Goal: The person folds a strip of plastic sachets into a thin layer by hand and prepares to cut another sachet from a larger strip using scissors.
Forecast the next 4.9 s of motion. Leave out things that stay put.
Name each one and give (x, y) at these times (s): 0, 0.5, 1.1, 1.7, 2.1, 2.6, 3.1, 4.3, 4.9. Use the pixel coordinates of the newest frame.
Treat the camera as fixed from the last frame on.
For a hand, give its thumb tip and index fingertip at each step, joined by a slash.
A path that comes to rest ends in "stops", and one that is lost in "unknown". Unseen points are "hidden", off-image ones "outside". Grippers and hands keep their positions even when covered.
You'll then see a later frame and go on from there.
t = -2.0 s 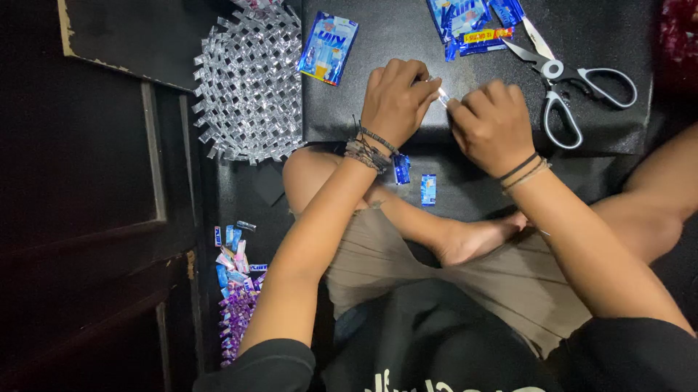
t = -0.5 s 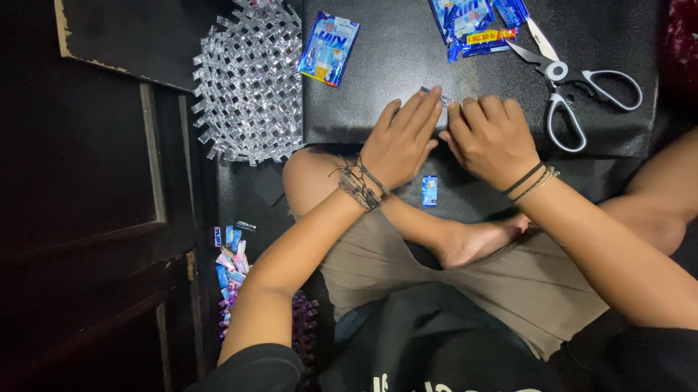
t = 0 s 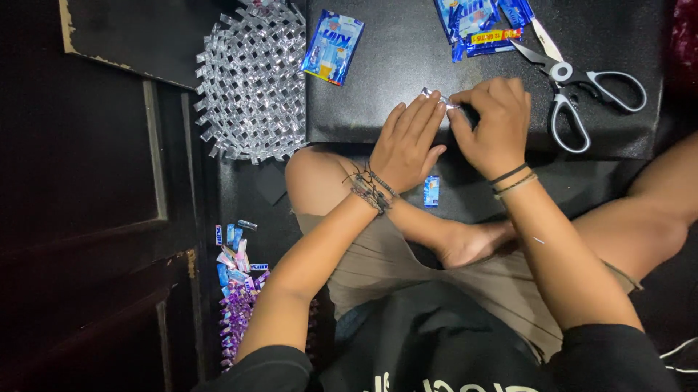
silver foil sachet strip: (438, 99) (452, 114) (480, 146) (496, 186) (502, 195) (504, 179) (503, 175) (494, 164) (504, 166)
left hand: (448, 147)/(444, 104) (443, 118)/(440, 106) (464, 148)/(457, 138) (470, 189)/(479, 182) (476, 196)/(488, 176) (518, 181)/(523, 178) (517, 178)/(520, 173) (506, 167)/(510, 163) (507, 163)/(516, 165)
right hand: (452, 114)/(454, 105) (472, 115)/(474, 105) (497, 151)/(500, 131) (524, 185)/(526, 180) (540, 194)/(527, 205) (547, 190)/(536, 187) (539, 166)/(533, 178) (520, 161)/(522, 169) (530, 164)/(531, 170)

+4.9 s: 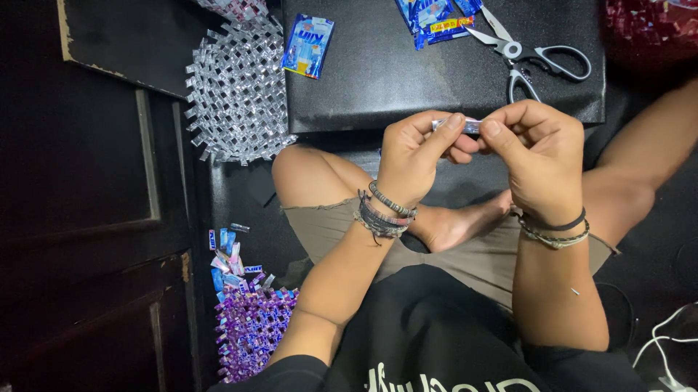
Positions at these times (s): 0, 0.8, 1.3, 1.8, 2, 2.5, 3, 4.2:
silver foil sachet strip: (461, 126) (472, 125) (479, 128) (477, 115) (483, 110) (476, 112) (479, 106) (459, 107)
left hand: (461, 120)/(472, 125) (466, 122)/(484, 120) (456, 124)/(485, 126) (450, 117)/(462, 124) (458, 119)/(468, 117) (447, 115)/(465, 113) (447, 114)/(459, 113) (443, 96)/(452, 113)
right hand: (485, 123)/(487, 128) (498, 117)/(499, 125) (506, 115)/(505, 127) (525, 105)/(501, 111) (470, 109)/(473, 103) (506, 98)/(482, 111) (479, 103)/(470, 102) (463, 100)/(449, 108)

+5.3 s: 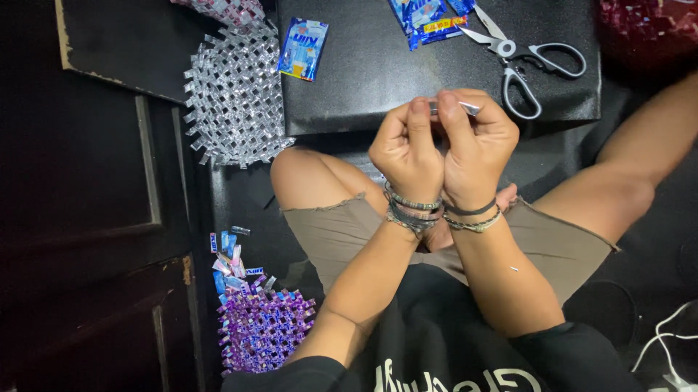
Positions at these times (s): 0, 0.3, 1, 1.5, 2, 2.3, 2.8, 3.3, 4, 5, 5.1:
silver foil sachet strip: (452, 107) (438, 104) (438, 111) (435, 118) (442, 126) (445, 131) (445, 133) (447, 133) (440, 134) (430, 141) (433, 141)
left hand: (417, 100)/(432, 109) (408, 94)/(428, 102) (415, 107)/(433, 107) (426, 119)/(435, 120) (430, 122)/(437, 123) (431, 127)/(441, 130) (436, 128)/(447, 130) (435, 130)/(444, 131) (435, 133)/(431, 107) (403, 127)/(410, 128) (406, 126)/(410, 127)
right hand: (454, 103)/(450, 108) (475, 102)/(456, 99) (459, 109)/(461, 102) (444, 128)/(448, 119) (457, 128)/(460, 117) (457, 130)/(459, 121) (458, 135)/(462, 125) (455, 135)/(462, 126) (451, 138)/(454, 127) (433, 172)/(439, 158) (437, 164)/(448, 155)

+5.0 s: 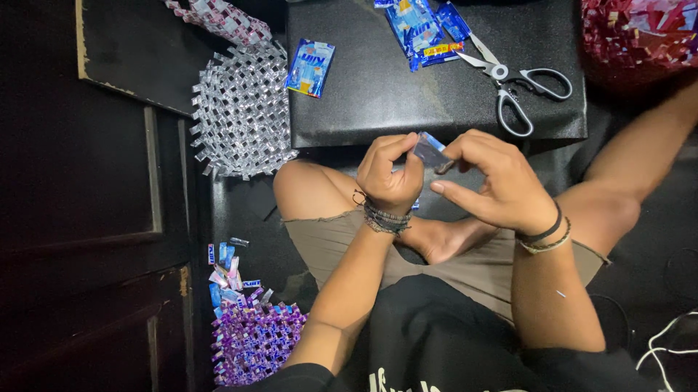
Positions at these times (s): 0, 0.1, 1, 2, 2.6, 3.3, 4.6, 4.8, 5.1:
silver foil sachet strip: (433, 152) (436, 152) (479, 160) (482, 202) (468, 151) (459, 117) (457, 112) (456, 107) (455, 113)
left hand: (408, 139)/(415, 140) (411, 137)/(415, 139) (461, 157)/(464, 151) (464, 215)/(455, 204) (452, 151)/(444, 154) (471, 125)/(469, 117) (436, 107)/(439, 110) (446, 110)/(449, 107) (450, 108)/(448, 111)
right hand: (437, 182)/(442, 168) (440, 174)/(450, 165) (495, 153)/(504, 158) (507, 213)/(503, 209) (479, 152)/(495, 157) (478, 115)/(502, 92) (482, 104)/(479, 110) (481, 101)/(479, 108) (471, 107)/(468, 115)

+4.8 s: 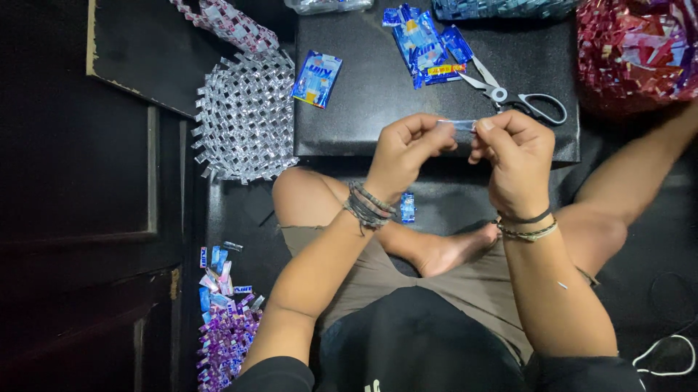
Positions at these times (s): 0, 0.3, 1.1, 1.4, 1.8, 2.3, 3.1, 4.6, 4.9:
left hand: (449, 129)/(452, 126) (452, 127)/(450, 129) (432, 119)/(439, 127) (427, 123)/(434, 130) (436, 128)/(440, 135) (436, 127)/(442, 136) (430, 123)/(438, 134) (431, 119)/(443, 122) (426, 122)/(437, 127)
right hand: (482, 121)/(479, 128) (472, 127)/(468, 134) (481, 113)/(460, 127) (472, 125)/(462, 124) (459, 139)/(466, 129) (465, 137)/(467, 134) (449, 133)/(466, 111) (478, 116)/(483, 104) (458, 126)/(457, 115)

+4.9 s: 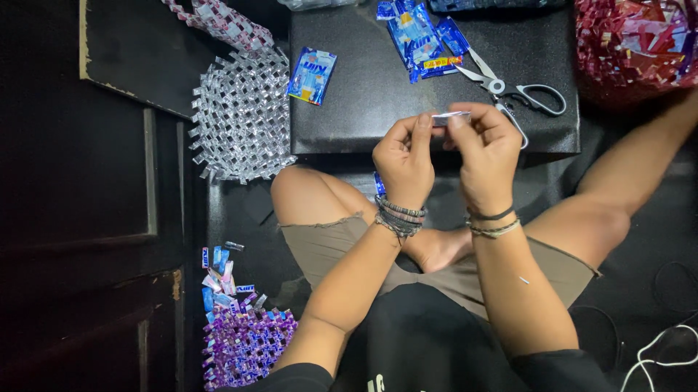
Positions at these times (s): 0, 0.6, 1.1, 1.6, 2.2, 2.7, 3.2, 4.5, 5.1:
silver foil sachet strip: (449, 118) (432, 117) (450, 119) (475, 136) (461, 140) (463, 137) (473, 136) (446, 114) (438, 116)
left hand: (423, 117)/(434, 122) (407, 115)/(417, 116) (455, 151)/(455, 134) (456, 141)/(457, 140) (446, 144)/(441, 145) (448, 136)/(451, 132) (466, 144)/(462, 142) (425, 117)/(427, 118) (416, 115)/(418, 119)
right hand: (456, 120)/(454, 109) (476, 114)/(465, 103) (470, 130)/(465, 115) (493, 129)/(482, 126) (468, 149)/(474, 138) (475, 137)/(484, 134) (482, 135)/(489, 127) (482, 110)/(466, 107) (475, 100)/(443, 109)

